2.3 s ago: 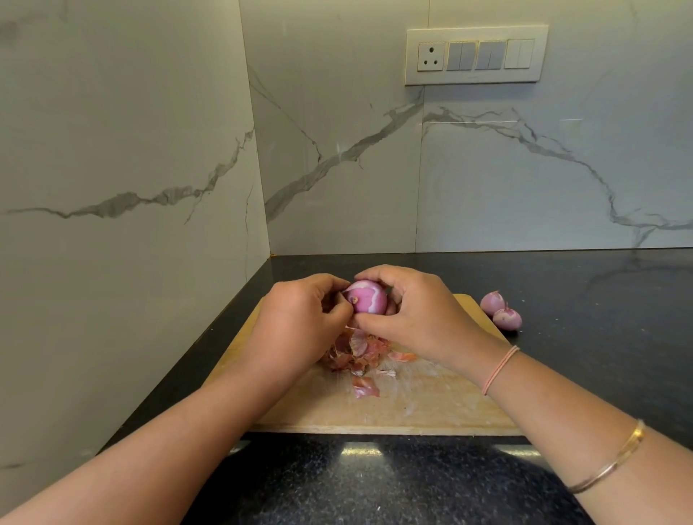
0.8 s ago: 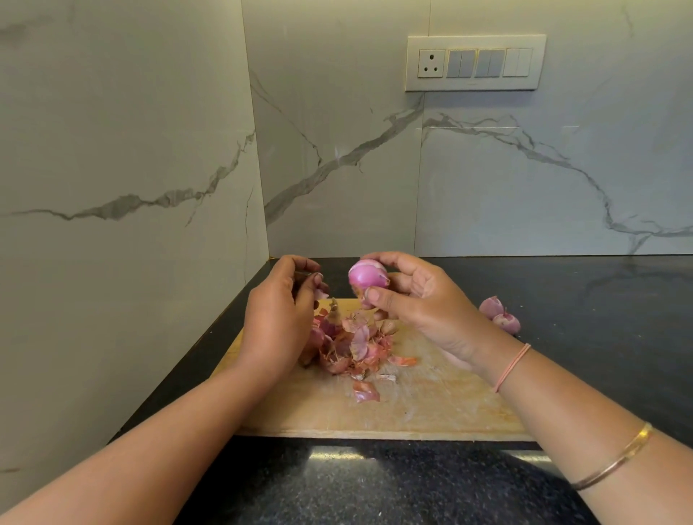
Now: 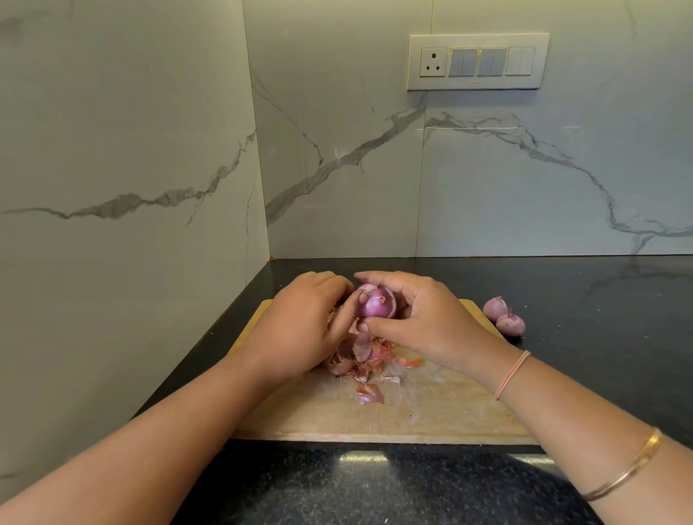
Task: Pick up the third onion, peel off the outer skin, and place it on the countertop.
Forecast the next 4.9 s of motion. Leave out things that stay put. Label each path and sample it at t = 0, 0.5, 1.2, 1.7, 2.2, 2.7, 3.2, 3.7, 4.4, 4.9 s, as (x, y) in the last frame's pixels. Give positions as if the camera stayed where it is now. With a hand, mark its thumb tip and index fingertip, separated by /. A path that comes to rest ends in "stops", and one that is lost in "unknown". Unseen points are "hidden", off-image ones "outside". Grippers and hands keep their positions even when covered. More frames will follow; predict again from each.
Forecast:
small red onion: (377, 302) (365, 302) (372, 291) (373, 297) (372, 304) (368, 297) (373, 287) (372, 297) (368, 297) (374, 291)
left hand: (365, 293)/(353, 302) (338, 276)/(338, 300) (334, 286)/(330, 302) (366, 286)/(362, 292) (361, 293)/(347, 304) (335, 274)/(333, 302) (335, 286)/(337, 302) (364, 283)/(358, 296) (337, 271)/(340, 298) (337, 280)/(346, 266)
right hand: (356, 327)/(350, 273) (348, 327)/(342, 282) (354, 320)/(348, 264) (360, 323)/(351, 275) (354, 332)/(348, 284) (350, 326)/(344, 278) (360, 314)/(357, 264) (353, 324)/(350, 279) (359, 324)/(351, 281) (360, 305)/(352, 268)

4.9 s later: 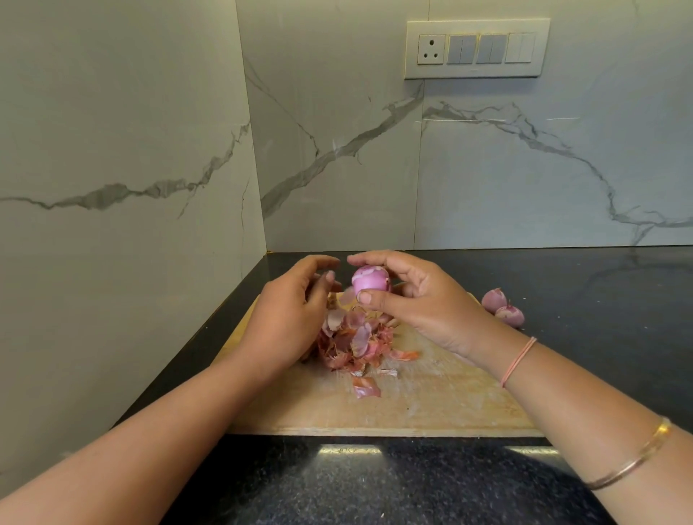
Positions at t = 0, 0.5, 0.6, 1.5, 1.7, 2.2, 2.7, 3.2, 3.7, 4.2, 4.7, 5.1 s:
small red onion: (370, 283) (365, 296) (362, 299) (365, 293) (363, 294) (366, 295) (367, 288) (369, 279) (367, 277) (364, 278) (361, 290) (359, 294)
left hand: (333, 272)/(342, 258) (355, 277)/(346, 292) (352, 276)/(343, 291) (335, 268)/(344, 258) (364, 281)/(353, 286) (342, 278)/(332, 291) (330, 274)/(346, 267) (364, 288)/(362, 268) (366, 292)/(354, 262) (371, 285)/(350, 270) (352, 292)/(349, 276) (353, 293)/(350, 280)
right hand: (356, 297)/(347, 259) (350, 314)/(354, 279) (347, 315)/(354, 283) (357, 317)/(358, 266) (357, 317)/(359, 275) (350, 321)/(360, 276) (360, 316)/(360, 258) (364, 305)/(356, 256) (372, 297)/(356, 254) (365, 304)/(352, 254) (366, 320)/(345, 270) (367, 318)/(343, 271)

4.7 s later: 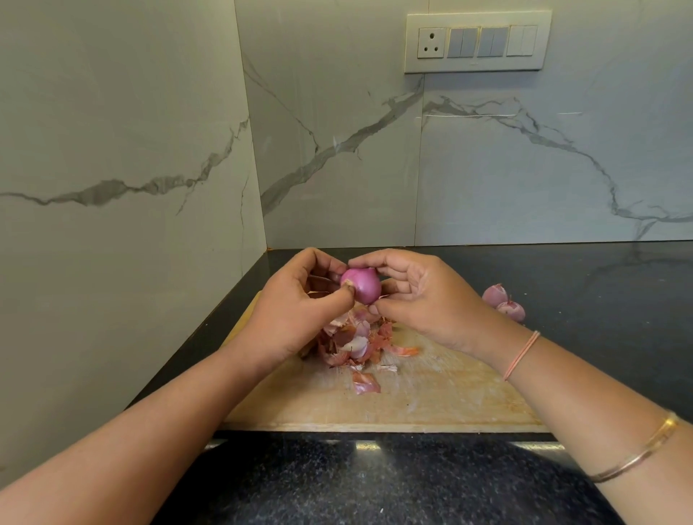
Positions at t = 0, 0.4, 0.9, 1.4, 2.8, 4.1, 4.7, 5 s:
left hand: (351, 288)/(348, 272) (353, 289)/(350, 276) (365, 287)/(370, 262) (360, 290)/(371, 270) (353, 284)/(361, 279) (334, 282)/(338, 272) (365, 295)/(365, 271) (350, 288)/(357, 283)
right hand: (366, 316)/(344, 266) (367, 313)/(342, 267) (377, 291)/(361, 261) (373, 293)/(359, 268) (362, 304)/(346, 273) (370, 306)/(368, 268) (366, 314)/(355, 277) (358, 313)/(346, 277)

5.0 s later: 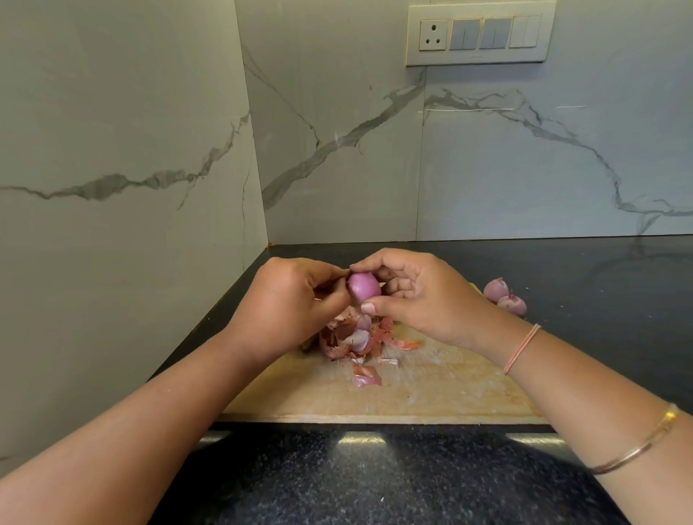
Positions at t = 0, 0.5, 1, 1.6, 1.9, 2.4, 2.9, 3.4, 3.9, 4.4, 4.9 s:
small red onion: (362, 288) (368, 289) (364, 281) (368, 274) (366, 278) (363, 278) (369, 272) (360, 275) (369, 275) (376, 276) (365, 280)
left hand: (352, 282)/(359, 277) (361, 290)/(365, 285) (344, 273)/(364, 273) (360, 282)/(367, 272) (356, 289)/(367, 274) (354, 284)/(365, 270) (354, 280)/(368, 260) (351, 281)/(359, 262) (346, 291)/(358, 272) (341, 280)/(363, 282) (368, 278)/(369, 284)
right hand: (359, 306)/(347, 271) (367, 295)/(346, 266) (369, 289)/(347, 260) (373, 280)/(352, 257) (366, 286)/(346, 260) (355, 285)/(344, 263) (371, 274)/(362, 258) (355, 286)/(358, 263) (370, 268)/(356, 261) (381, 256)/(360, 271) (369, 268)/(347, 268)

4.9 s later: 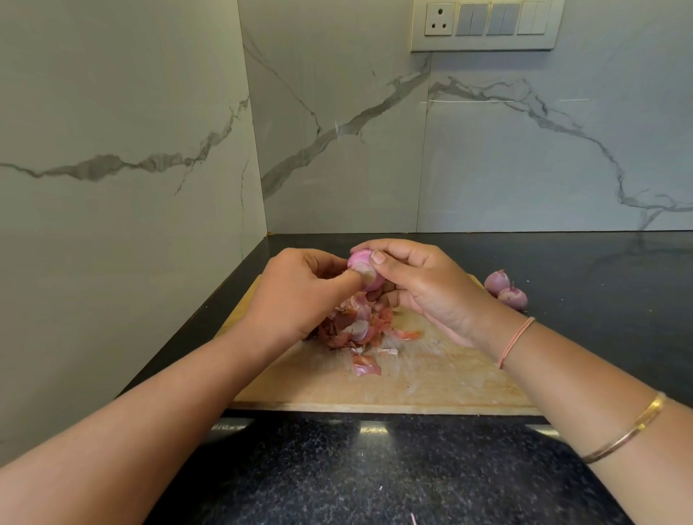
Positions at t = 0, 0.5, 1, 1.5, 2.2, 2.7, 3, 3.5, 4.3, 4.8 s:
small red onion: (366, 268) (361, 273) (368, 261) (360, 267) (380, 256) (374, 262) (364, 267) (359, 267) (367, 263) (367, 263)
left hand: (369, 266)/(370, 273) (356, 270)/(362, 270) (344, 265)/(365, 254) (351, 263)/(361, 258) (334, 249)/(344, 270) (354, 252)/(361, 254) (356, 260)/(362, 259) (339, 256)/(352, 250) (359, 263)/(360, 242) (359, 262)/(358, 253)
right hand: (370, 257)/(348, 257) (358, 265)/(345, 256) (373, 257)/(355, 242) (360, 265)/(348, 246) (388, 243)/(371, 244) (381, 250)/(364, 250) (367, 266)/(363, 255) (365, 272)/(362, 253) (364, 278)/(353, 239) (360, 278)/(352, 240)

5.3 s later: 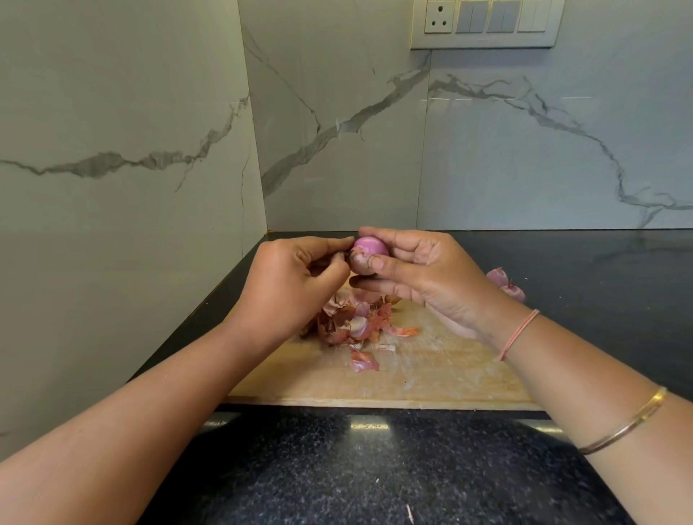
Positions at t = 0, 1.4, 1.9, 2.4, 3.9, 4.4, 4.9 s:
left hand: (344, 252)/(357, 235) (359, 258)/(356, 251) (337, 252)/(350, 241) (374, 269)/(371, 235) (369, 276)/(364, 247) (370, 276)/(366, 249) (367, 271)/(364, 244)
right hand: (369, 267)/(357, 234) (364, 270)/(365, 247) (365, 250)/(367, 235) (379, 238)/(360, 238) (371, 245)/(353, 261) (371, 245)/(355, 263) (373, 242)/(354, 253)

